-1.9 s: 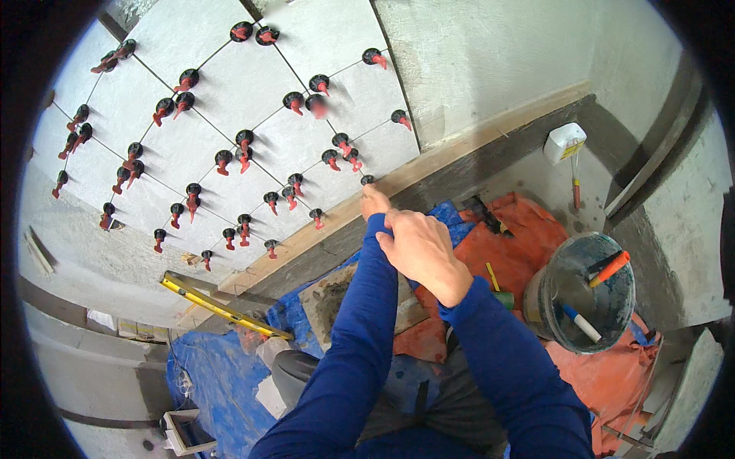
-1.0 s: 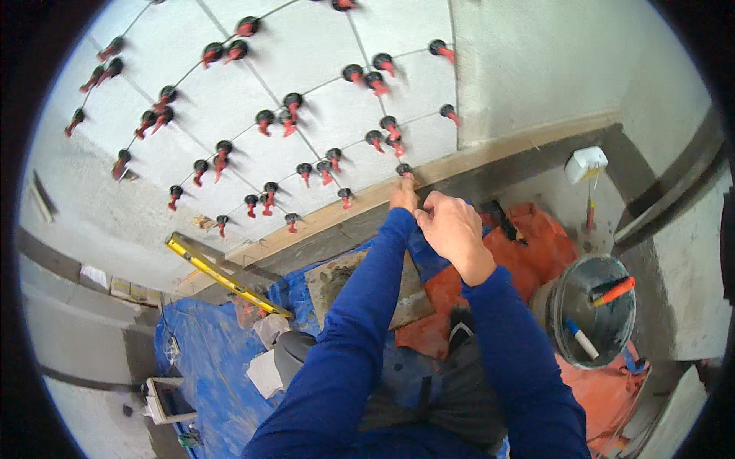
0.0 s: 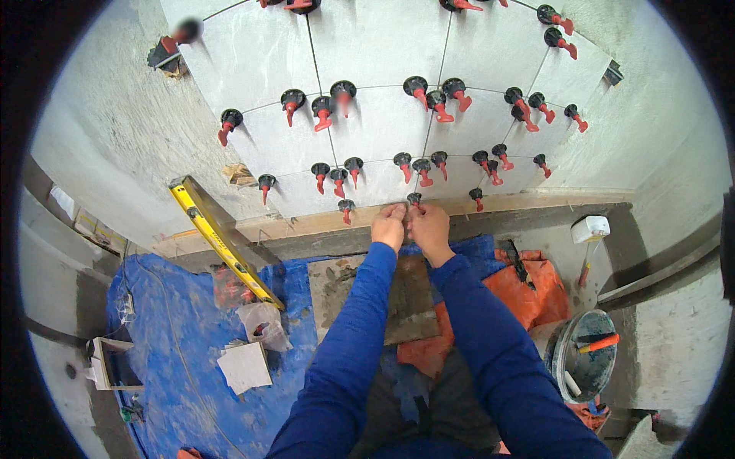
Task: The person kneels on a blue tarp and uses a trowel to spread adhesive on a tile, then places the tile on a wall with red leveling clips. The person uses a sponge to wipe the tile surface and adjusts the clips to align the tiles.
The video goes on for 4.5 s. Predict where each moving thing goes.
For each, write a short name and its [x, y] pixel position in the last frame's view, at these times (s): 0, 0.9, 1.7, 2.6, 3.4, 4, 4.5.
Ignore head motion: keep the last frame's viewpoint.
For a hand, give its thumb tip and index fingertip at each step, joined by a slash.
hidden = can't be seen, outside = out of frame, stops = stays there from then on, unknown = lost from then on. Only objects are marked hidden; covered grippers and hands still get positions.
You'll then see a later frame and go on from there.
left hand: [401, 205]/[404, 208] [404, 209]/[409, 211] [421, 198]/[405, 206] [404, 206]/[416, 206] [407, 203]/[415, 202] [415, 197]/[419, 205] [413, 198]/[415, 210]

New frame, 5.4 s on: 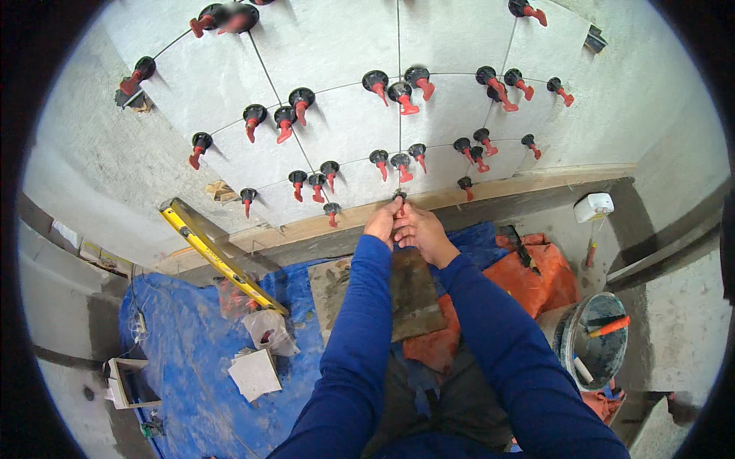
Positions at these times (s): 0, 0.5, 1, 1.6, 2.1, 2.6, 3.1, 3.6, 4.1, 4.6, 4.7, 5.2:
black round cap of tile leveling clip: [400, 196] [398, 196] [398, 195] [403, 214] [407, 212] [391, 262] [396, 259] [435, 249] [574, 321] [527, 303] [526, 308] [533, 327]
red key of tile leveling clip: [400, 210] [401, 205] hidden hidden hidden hidden hidden hidden [316, 317] [428, 334] [452, 336] [559, 337]
left hand: [398, 198]/[409, 207] [396, 196]/[403, 204] [396, 197]/[403, 203] [402, 212]/[409, 215] [415, 227]/[412, 222] [405, 289]/[402, 285] [407, 303]/[404, 279] [407, 301]/[402, 272] [329, 324]/[327, 308] [552, 336]/[558, 304] [556, 344]/[563, 315] [563, 359]/[577, 329]
right hand: [404, 206]/[396, 217] [397, 208]/[400, 213] [400, 210]/[408, 211] [407, 231]/[409, 226] [416, 238]/[420, 237] [419, 298]/[416, 278] [430, 296]/[423, 274] [484, 286]/[487, 265] [587, 331]/[588, 327] [569, 332]/[572, 323] [571, 336]/[574, 324] [576, 344]/[565, 347]

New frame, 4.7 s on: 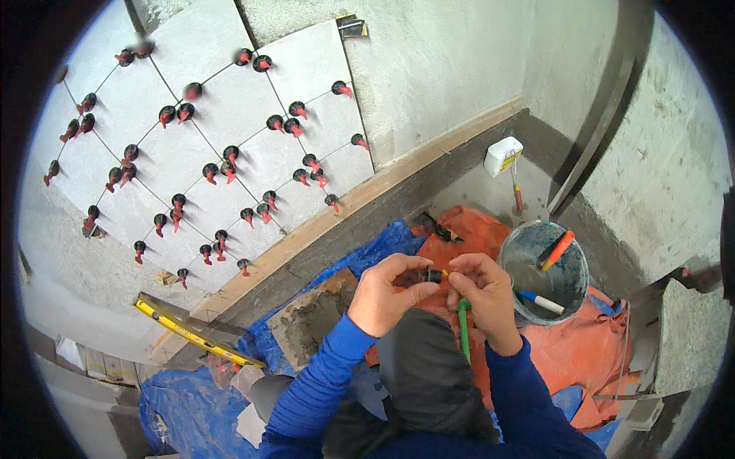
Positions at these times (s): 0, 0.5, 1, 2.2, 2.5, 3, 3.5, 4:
black round cap of tile leveling clip: [433, 275] [453, 290] hidden hidden [466, 242] [365, 269] [406, 296] hidden
red key of tile leveling clip: [336, 321] [438, 284] hidden hidden hidden hidden hidden [198, 332]
left hand: [431, 291]/[427, 263] [457, 303]/[457, 269] [280, 309]/[275, 294] [276, 348]/[272, 337] [313, 308]/[311, 304] [327, 294]/[328, 293] [248, 290]/[250, 300] [181, 318]/[196, 326]
right hand: [453, 278]/[452, 266] [471, 283]/[465, 291] [525, 267]/[529, 268] [545, 258]/[545, 259] [478, 239]/[474, 247] [351, 271]/[360, 278] [413, 280]/[420, 273] [412, 294]/[413, 291]

